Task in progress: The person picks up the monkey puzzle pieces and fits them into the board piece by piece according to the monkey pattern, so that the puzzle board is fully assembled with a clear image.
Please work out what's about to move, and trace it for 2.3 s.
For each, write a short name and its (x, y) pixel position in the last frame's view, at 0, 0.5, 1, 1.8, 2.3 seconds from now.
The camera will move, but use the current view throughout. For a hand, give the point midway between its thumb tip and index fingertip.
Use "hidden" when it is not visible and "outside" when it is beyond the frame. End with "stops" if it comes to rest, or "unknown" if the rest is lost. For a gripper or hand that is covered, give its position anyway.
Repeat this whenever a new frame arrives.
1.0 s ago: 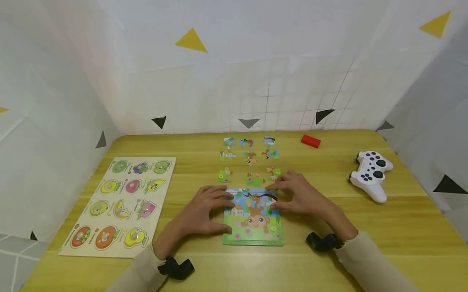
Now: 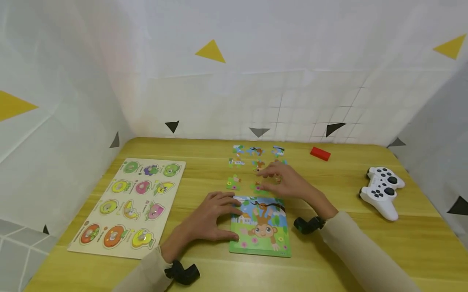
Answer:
right hand: (263, 182) (258, 169) (258, 158) (256, 149) (250, 147)

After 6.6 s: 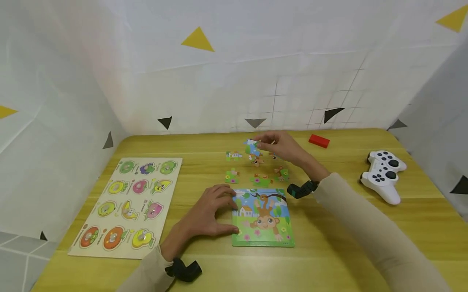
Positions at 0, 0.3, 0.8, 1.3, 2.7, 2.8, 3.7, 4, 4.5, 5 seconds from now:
blue sky puzzle piece with cloud and green leaf: (252, 148) (256, 159) (250, 184) (245, 195) stops
right hand: (260, 143) (262, 154) (257, 178) (252, 190) (249, 203) stops

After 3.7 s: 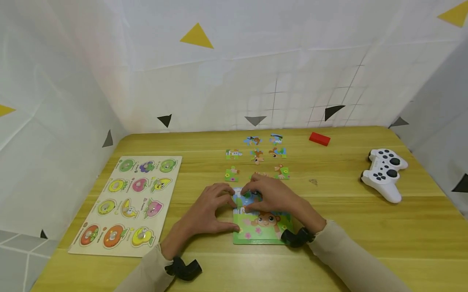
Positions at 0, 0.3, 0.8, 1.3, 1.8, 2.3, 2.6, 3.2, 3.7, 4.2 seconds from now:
right hand: (247, 204) (248, 202) (247, 201) (248, 201) (248, 201) (252, 190) (255, 186) (262, 170) (269, 154) (269, 141)

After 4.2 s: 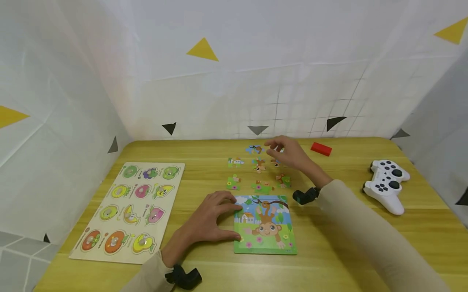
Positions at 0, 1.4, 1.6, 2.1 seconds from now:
right hand: (271, 149) (263, 146) stops

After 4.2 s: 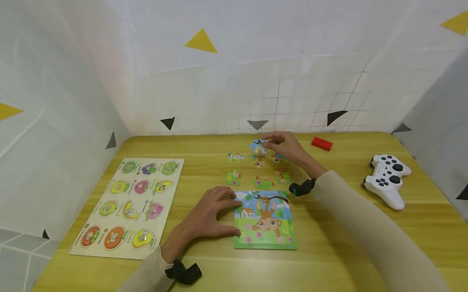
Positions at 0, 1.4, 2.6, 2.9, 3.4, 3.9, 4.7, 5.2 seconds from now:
blue puzzle piece with branch and monkey tail: (259, 147) (260, 171) (260, 198) stops
right hand: (267, 142) (271, 168) (269, 193) (267, 195) (266, 199) (265, 201) stops

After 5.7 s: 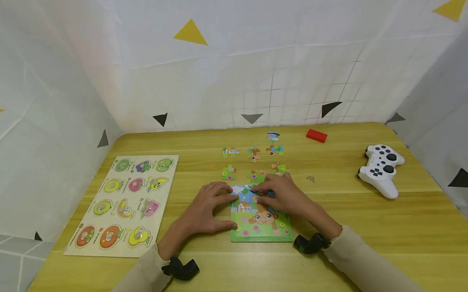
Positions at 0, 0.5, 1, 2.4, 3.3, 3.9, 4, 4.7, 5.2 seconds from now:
right hand: (258, 197) (258, 196) (258, 196) (272, 178) (285, 158) (288, 149) (287, 147) (282, 138) (280, 135)

